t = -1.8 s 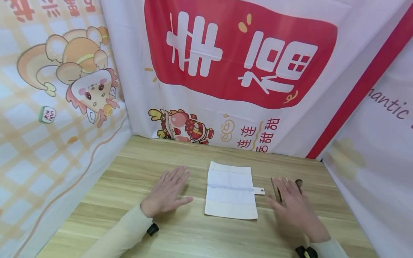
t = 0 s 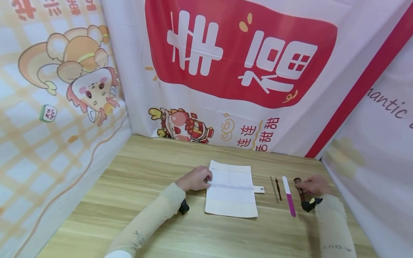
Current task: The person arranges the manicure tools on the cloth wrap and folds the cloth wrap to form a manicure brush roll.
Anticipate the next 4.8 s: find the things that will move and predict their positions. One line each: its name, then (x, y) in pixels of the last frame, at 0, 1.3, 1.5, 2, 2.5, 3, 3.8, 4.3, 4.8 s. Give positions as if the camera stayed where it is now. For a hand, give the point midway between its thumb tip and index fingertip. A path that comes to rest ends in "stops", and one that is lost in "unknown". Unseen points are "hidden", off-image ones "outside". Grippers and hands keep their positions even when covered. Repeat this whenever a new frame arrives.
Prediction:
large brush with dark red handle: (301, 193) (239, 166) (230, 165) (219, 167) (216, 172) (215, 184) (213, 187) (213, 193) (213, 193)
left hand: (207, 183) (207, 184) (207, 184) (208, 182) (208, 182) (208, 181) (208, 182) (213, 182) (218, 185)
right hand: (296, 188) (233, 156) (226, 156) (218, 159) (214, 164) (212, 176) (212, 176) (238, 172) (279, 180)

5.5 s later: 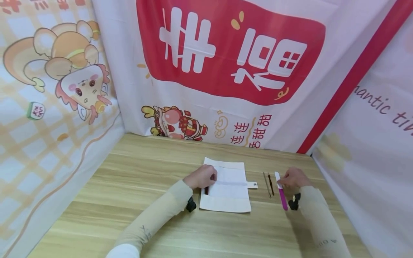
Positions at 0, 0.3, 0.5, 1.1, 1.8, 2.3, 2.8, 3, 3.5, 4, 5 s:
pink and white nail file: (281, 191) (283, 191) (282, 190) (280, 187) (256, 173) (229, 162) (220, 161) (220, 163) (219, 171) (219, 179) (217, 189)
right hand: (278, 183) (278, 184) (277, 184) (275, 179) (250, 163) (226, 153) (218, 153) (218, 155) (218, 163) (218, 171) (228, 171)

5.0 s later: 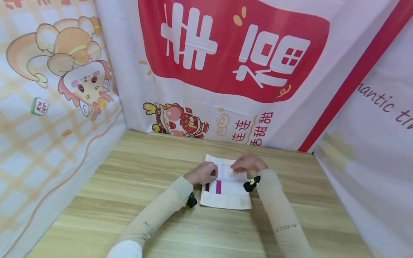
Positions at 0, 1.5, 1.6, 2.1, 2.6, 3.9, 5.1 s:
thin metal cuticle pusher: hidden (266, 182) (265, 181) (254, 162) (236, 163) (226, 179) (226, 187)
left hand: (213, 178) (220, 180) (220, 180) (220, 178) (220, 178) (221, 179) (226, 178)
right hand: (229, 168) (262, 179) (261, 178) (253, 163) (234, 157) (223, 173) (269, 171)

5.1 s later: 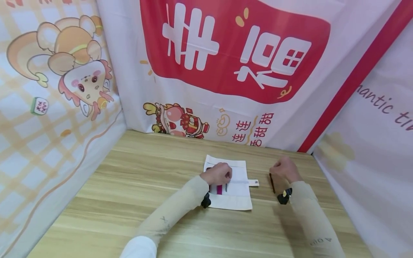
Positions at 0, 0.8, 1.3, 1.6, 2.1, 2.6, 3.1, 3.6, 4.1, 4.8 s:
slim dark nail brush: (272, 183) (274, 184) (268, 178) (255, 172) (238, 167) (235, 173) (237, 180) (238, 184) stops
left hand: (227, 179) (228, 182) (228, 182) (228, 182) (227, 180) (228, 180) (228, 181) (228, 181) (222, 171) (209, 168)
right hand: (270, 172) (267, 179) (262, 173) (249, 167) (233, 162) (230, 168) (231, 173) (231, 175) (236, 177) (237, 222)

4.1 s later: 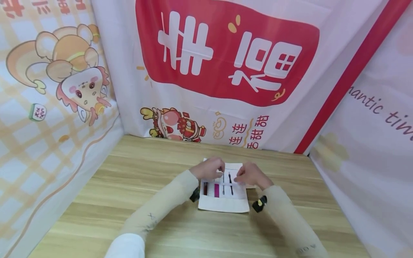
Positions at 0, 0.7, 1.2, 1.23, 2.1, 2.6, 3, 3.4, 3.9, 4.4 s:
white cloth wrap: (223, 186) (223, 186) (223, 186) (223, 186) (217, 185) stops
left hand: (219, 174) (206, 171) (206, 171) (206, 171) (195, 175) (185, 186) (182, 200) (188, 212) (187, 209) (189, 201)
right hand: (232, 179) (234, 224) unknown

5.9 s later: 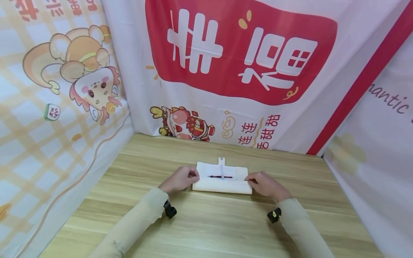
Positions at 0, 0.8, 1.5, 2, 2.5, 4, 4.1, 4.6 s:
left hand: (196, 178) (210, 189) (209, 190) (207, 186) (203, 187) (213, 182) stops
right hand: (243, 181) (243, 182) (234, 192) (233, 190) (237, 191) (239, 177) (237, 175) (222, 168)

